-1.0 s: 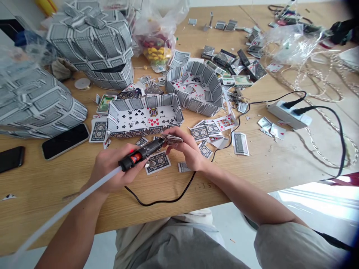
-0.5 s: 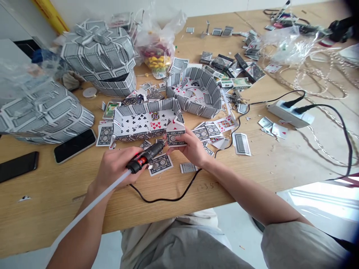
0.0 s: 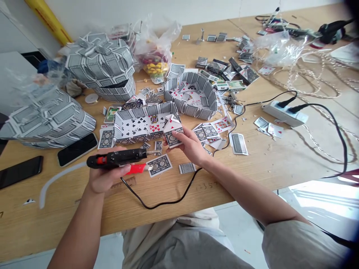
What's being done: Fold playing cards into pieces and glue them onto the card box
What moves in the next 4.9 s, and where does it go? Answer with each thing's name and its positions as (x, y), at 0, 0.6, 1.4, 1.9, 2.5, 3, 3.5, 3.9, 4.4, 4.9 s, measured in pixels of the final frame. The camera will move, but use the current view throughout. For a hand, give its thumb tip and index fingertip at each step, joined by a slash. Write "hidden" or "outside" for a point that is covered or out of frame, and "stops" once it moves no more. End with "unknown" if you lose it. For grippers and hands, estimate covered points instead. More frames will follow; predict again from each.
black hot glue gun: (114, 158) (133, 171) (146, 186) stops
folded playing card piece: (173, 134) (177, 131) (174, 137) (167, 154) (161, 160) (160, 158) (165, 152) (163, 155) stops
left hand: (129, 160)/(133, 160) (144, 176)/(143, 183) (150, 189)/(144, 206) (140, 183)/(133, 195) (147, 158)/(147, 160) (148, 153)/(147, 159) (152, 147)/(151, 152) (152, 149)/(150, 154) stops
right hand: (172, 132)/(168, 132) (174, 128)/(170, 132) (172, 138)/(168, 141) (165, 155)/(161, 159) (160, 164)/(161, 167) (159, 161)/(160, 163) (162, 155)/(164, 158) stops

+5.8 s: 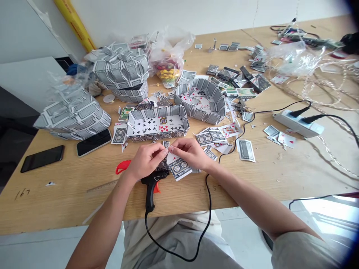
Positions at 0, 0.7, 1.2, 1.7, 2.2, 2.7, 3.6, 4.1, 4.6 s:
folded playing card piece: (178, 164) (179, 161) (180, 162) (180, 163) (180, 161) (180, 159) (178, 152) (176, 151) (175, 150)
red utility knife: (124, 165) (124, 165) (141, 163) (135, 158) (142, 158) (126, 161) stops
left hand: (168, 151)/(165, 159) (163, 149)/(161, 155) (150, 165)/(144, 166) (144, 159)/(139, 159) (147, 153)/(146, 155) (164, 141)/(163, 145) (269, 166)/(264, 163) (279, 139)/(273, 139) (277, 142)/(273, 133)
right hand: (168, 150)/(171, 155) (170, 146)/(174, 152) (170, 146)/(174, 153) (169, 147)/(175, 153) (170, 145)/(174, 152) (173, 142)/(174, 147) (173, 138)/(176, 146) unknown

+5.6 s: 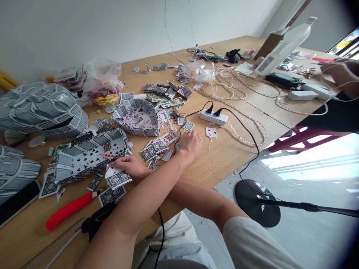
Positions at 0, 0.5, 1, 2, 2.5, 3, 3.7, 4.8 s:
folded playing card piece: (117, 177) (118, 176) (119, 184) (116, 191) stops
narrow playing card strip: hidden (196, 129) (170, 142) (95, 183) (98, 184) (96, 185) (99, 180) (96, 187)
left hand: (198, 140)/(197, 140) (200, 142)/(198, 134) (104, 166)/(114, 158) (104, 182)/(104, 181) (106, 182)/(105, 182) (105, 184)/(105, 185) (104, 181)/(105, 179) (105, 184)/(106, 183)
right hand: (103, 166)/(111, 168) (103, 168)/(112, 169) (107, 164)/(114, 171) (100, 180)/(112, 182) (100, 181)/(112, 183) (102, 177)/(114, 180) stops

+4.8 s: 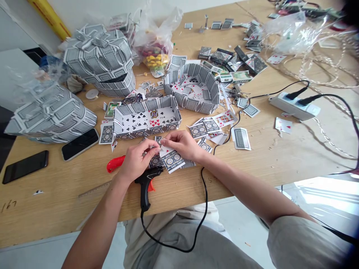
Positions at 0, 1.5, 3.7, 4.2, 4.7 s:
folded playing card piece: (171, 158) (168, 148) (173, 147) (170, 149) (167, 152)
narrow playing card strip: (149, 149) (153, 113) hidden hidden hidden
left hand: (158, 149)/(158, 149) (165, 114)/(168, 115) (109, 77)/(114, 69) (157, 135)/(153, 139) (160, 144)/(158, 147)
right hand: (159, 142)/(164, 148) (163, 132)/(165, 137) (164, 133)/(167, 138) (164, 135)/(168, 140) (162, 136)/(165, 142)

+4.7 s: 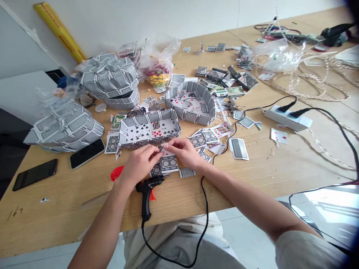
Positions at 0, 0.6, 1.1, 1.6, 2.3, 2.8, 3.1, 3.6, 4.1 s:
folded playing card piece: (168, 161) (164, 159) (167, 160) (167, 159) (168, 159) (169, 157) (170, 156) (173, 150) (173, 149)
left hand: (162, 153)/(160, 156) (159, 150)/(158, 156) (158, 151)/(156, 158) (158, 152)/(154, 158) (156, 152)/(154, 157) (142, 143)/(138, 154) (147, 145)/(148, 147) (87, 136)/(102, 150) (147, 147)/(141, 155)
right hand: (164, 146)/(166, 151) (163, 146)/(166, 149) (160, 151)/(173, 155) (160, 150)/(171, 155) (161, 148)/(173, 153) (162, 146)/(172, 152) (163, 145)/(171, 151) (168, 138)/(174, 144) (171, 135)/(174, 141)

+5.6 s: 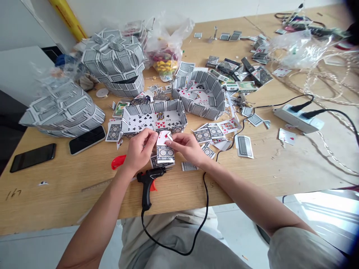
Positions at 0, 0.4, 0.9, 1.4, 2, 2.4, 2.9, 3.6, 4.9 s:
folded playing card piece: (165, 149) (164, 152) (163, 148) (165, 146) (164, 141) (165, 142) (166, 141) (169, 141) (129, 105)
left hand: (158, 135)/(157, 142) (165, 139)/(162, 144) (162, 137)/(161, 137) (163, 141)/(163, 141) (163, 139)/(161, 139) (164, 141)/(165, 141) (164, 140)/(163, 140) (162, 139)/(165, 132) (160, 140)/(163, 141)
right hand: (165, 143)/(169, 146) (166, 141)/(169, 148) (167, 140)/(165, 142) (170, 138)/(165, 135) (167, 142)/(169, 133) (167, 141)/(167, 140) (169, 137)/(170, 143) (171, 133)/(171, 139) (120, 113)/(121, 103)

